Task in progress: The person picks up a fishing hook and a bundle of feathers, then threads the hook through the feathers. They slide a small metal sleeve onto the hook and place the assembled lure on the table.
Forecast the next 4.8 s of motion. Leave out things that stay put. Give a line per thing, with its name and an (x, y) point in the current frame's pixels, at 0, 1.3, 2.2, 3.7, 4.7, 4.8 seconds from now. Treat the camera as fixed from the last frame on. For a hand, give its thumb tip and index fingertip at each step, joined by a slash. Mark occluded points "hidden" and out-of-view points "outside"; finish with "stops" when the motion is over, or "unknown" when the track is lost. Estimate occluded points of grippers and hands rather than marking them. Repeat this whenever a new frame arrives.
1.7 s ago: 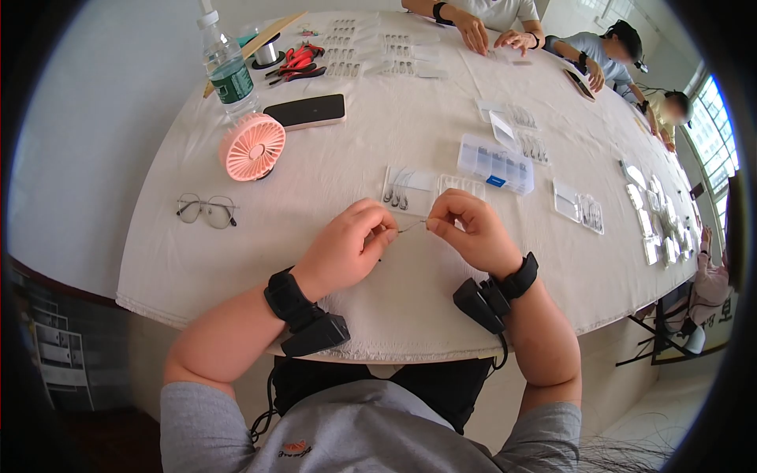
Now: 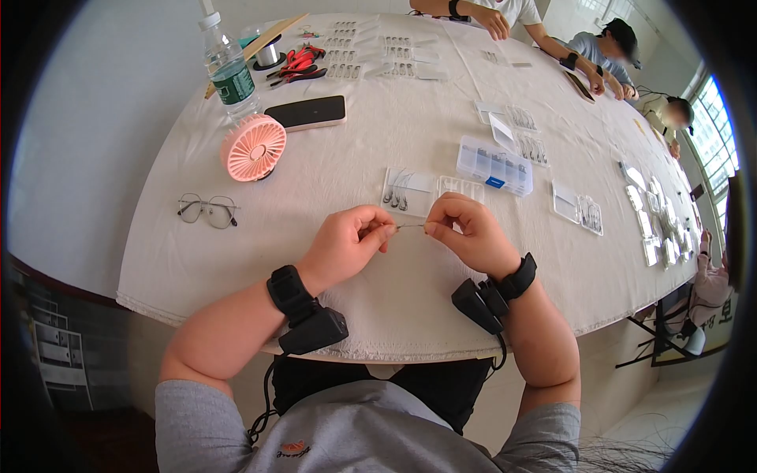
thin metal wire fishing rig: (409, 226) (412, 228) (413, 246) (452, 188) stops
left hand: (390, 230)/(390, 230) (394, 233)/(392, 232) (405, 261)/(402, 245) (307, 201)/(379, 176) (360, 240)/(363, 182) (359, 231)/(361, 182)

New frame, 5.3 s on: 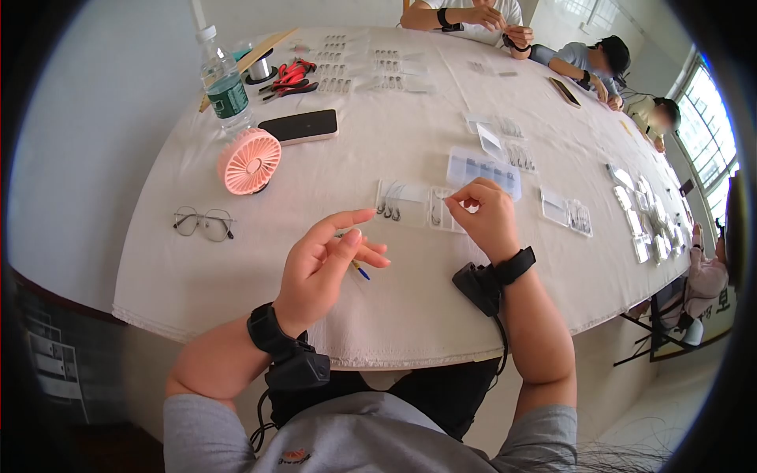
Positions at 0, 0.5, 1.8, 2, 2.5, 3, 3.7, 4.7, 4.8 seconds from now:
bundle of small sleeves on wires with a blue and yellow tip: (355, 264) (355, 264) (355, 264) (352, 261) (358, 241) (351, 238) stops
left hand: (350, 231)/(371, 212) (352, 243)/(361, 238) (339, 239)/(328, 225) (342, 256)/(335, 235) (339, 226)/(345, 206) (331, 199)/(334, 191) (324, 192)/(331, 167) (369, 251)/(360, 240) (377, 272)/(379, 254)
right hand: (452, 202)/(457, 204) (447, 210)/(455, 212) (440, 217)/(446, 217) (435, 223)/(440, 224) (431, 226)/(431, 217) (421, 189)/(421, 179) (409, 187)/(409, 183) (410, 190)/(407, 181) (413, 195)/(406, 181)

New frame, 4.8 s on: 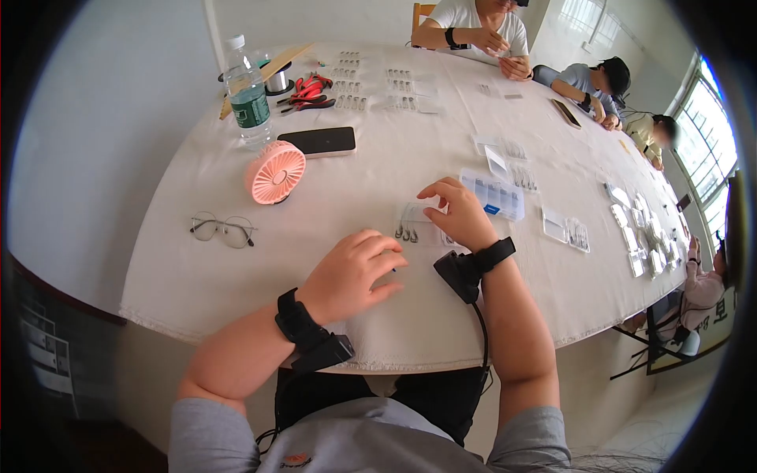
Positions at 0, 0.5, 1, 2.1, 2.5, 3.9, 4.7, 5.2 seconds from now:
fishing hook with line: (414, 234) (417, 230) (434, 231) (428, 233) hidden (390, 229) stops
left hand: (397, 281)/(400, 265) (398, 296)/(402, 279) (394, 255)/(398, 243) (402, 255)/(400, 228) (405, 254)/(398, 248) (375, 229)/(375, 212) (377, 230)/(373, 218) (379, 227)/(376, 219)
right hand: (428, 212)/(422, 199) (428, 212)/(425, 206) (445, 204)/(441, 199) (433, 219)/(426, 213) (408, 247)/(399, 239) (406, 230)/(407, 226) (401, 232)/(400, 228) (396, 237)/(397, 233)

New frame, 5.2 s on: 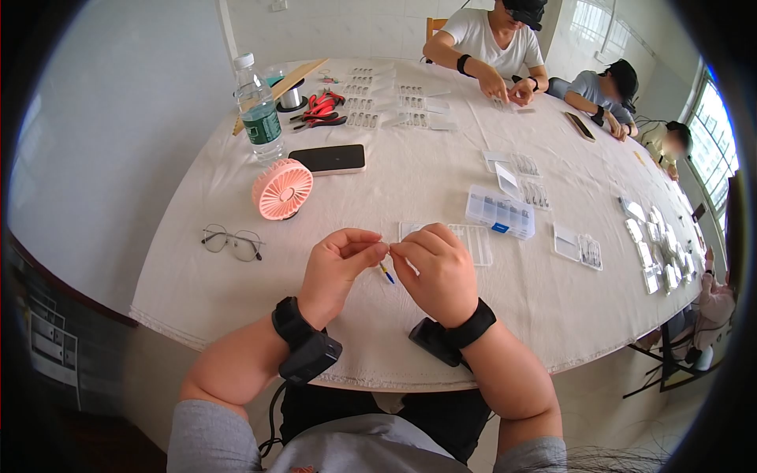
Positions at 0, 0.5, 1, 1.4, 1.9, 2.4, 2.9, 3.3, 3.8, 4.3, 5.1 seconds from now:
fishing hook with line: (389, 246) (384, 246) (385, 246) (383, 245) (392, 243) (393, 250) (393, 256) (394, 259) (395, 256) (397, 256) (417, 252)
left hand: (381, 246)/(378, 237) (374, 242)/(372, 232) (374, 242)/(372, 232) (371, 242)/(370, 233) (373, 241)/(379, 235) (384, 255)/(388, 246) (384, 257)/(387, 251) (385, 259)/(385, 255) (386, 260)/(386, 256) (377, 245)/(379, 245) (381, 249)/(377, 248)
right hand: (397, 256)/(398, 252) (392, 258)/(395, 249) (392, 255)/(394, 249) (391, 259)/(392, 249) (400, 251)/(402, 247) (401, 257)/(402, 253) (397, 265)/(398, 262) (399, 264)/(394, 264) (398, 261)/(395, 264) (404, 259)/(403, 259) (423, 256)/(424, 255)

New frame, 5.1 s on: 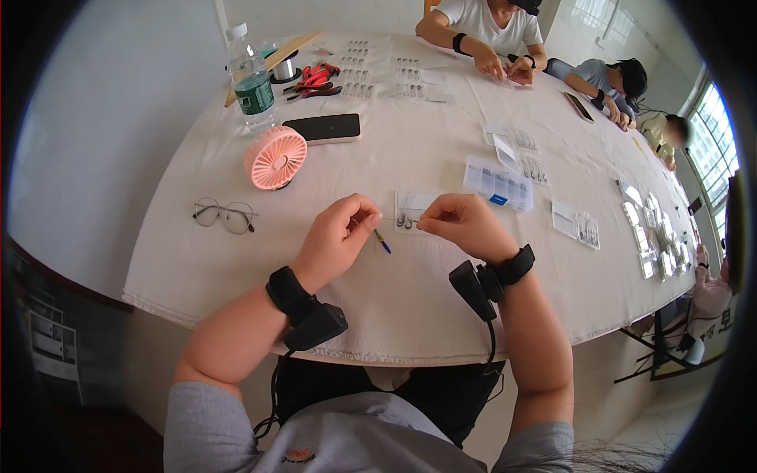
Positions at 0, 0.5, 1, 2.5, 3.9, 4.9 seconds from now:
fishing hook with line: (415, 221) (419, 237) (420, 241) (427, 235) stops
left hand: (378, 217)/(373, 217) (384, 227)/(381, 227) (383, 228)/(383, 230) (368, 224)/(371, 208) (379, 233)/(382, 217) (380, 231)/(382, 218)
right hand: (421, 225)/(422, 225) (425, 246)/(426, 245) (426, 244)/(432, 245) (433, 236)/(436, 238) stops

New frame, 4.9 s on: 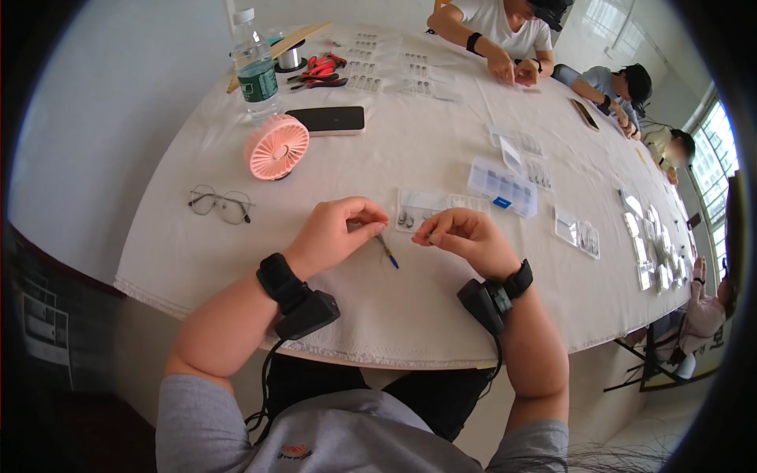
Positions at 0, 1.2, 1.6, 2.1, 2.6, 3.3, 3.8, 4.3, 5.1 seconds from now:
bundle of small sleeves on wires with a blue and yellow tip: (383, 245) (383, 245) (385, 236) (363, 273) stops
left hand: (381, 228)/(384, 215) (368, 217)/(369, 197) (368, 239)/(369, 215) (378, 237)/(371, 235) (357, 229)/(342, 220) (356, 245)/(363, 235) (357, 249)/(365, 239) (358, 245)/(362, 231) (354, 251)/(355, 243)

